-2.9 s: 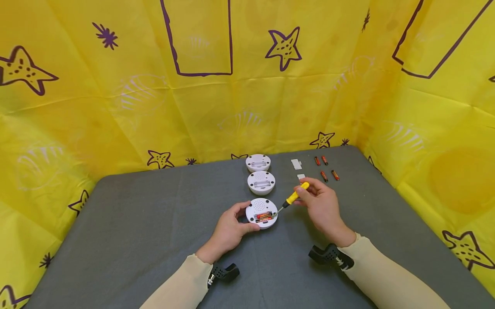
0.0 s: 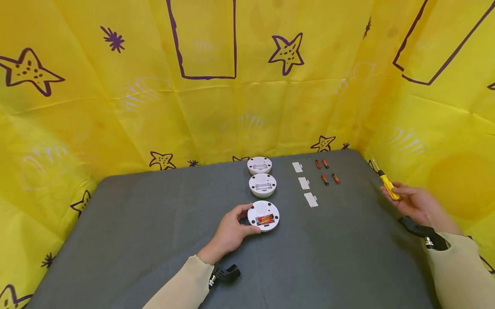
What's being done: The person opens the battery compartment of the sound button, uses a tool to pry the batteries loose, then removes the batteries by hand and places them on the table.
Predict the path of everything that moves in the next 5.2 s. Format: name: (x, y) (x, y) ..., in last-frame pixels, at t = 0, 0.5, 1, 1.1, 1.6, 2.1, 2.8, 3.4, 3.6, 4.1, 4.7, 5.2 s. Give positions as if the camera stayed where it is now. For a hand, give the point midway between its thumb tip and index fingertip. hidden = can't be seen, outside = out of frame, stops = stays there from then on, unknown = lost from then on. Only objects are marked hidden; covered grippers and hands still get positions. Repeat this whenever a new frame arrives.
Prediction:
yellow-handled screwdriver: (385, 180) (382, 187) (380, 193) stops
red and black battery: (265, 218) (265, 218) (265, 218) (265, 218) (265, 218) (265, 218) (265, 218) (265, 218) (265, 218) (266, 218) (273, 212) (295, 191)

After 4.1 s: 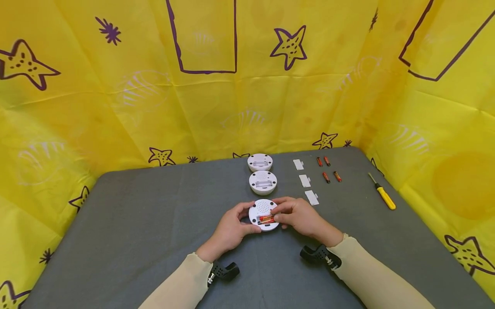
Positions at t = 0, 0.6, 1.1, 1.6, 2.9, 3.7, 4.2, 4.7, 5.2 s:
red and black battery: (266, 217) (273, 211) (296, 190) (331, 175) (334, 192) stops
right hand: (269, 218) (274, 208) (297, 184) (330, 168) (330, 190) (331, 190) (337, 164) (286, 196) (267, 221)

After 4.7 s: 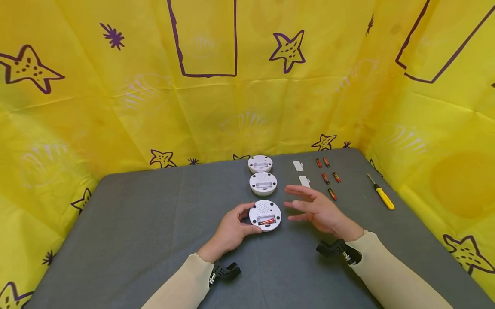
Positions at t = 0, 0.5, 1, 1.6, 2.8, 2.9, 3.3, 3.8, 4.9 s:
red and black battery: (267, 222) (267, 222) (267, 222) (268, 222) (295, 200) (295, 199) (305, 198) (341, 184) (345, 190)
right hand: (286, 197) (267, 221) (266, 224) (268, 223) (291, 194) (291, 194) (302, 193) (340, 181) (341, 188)

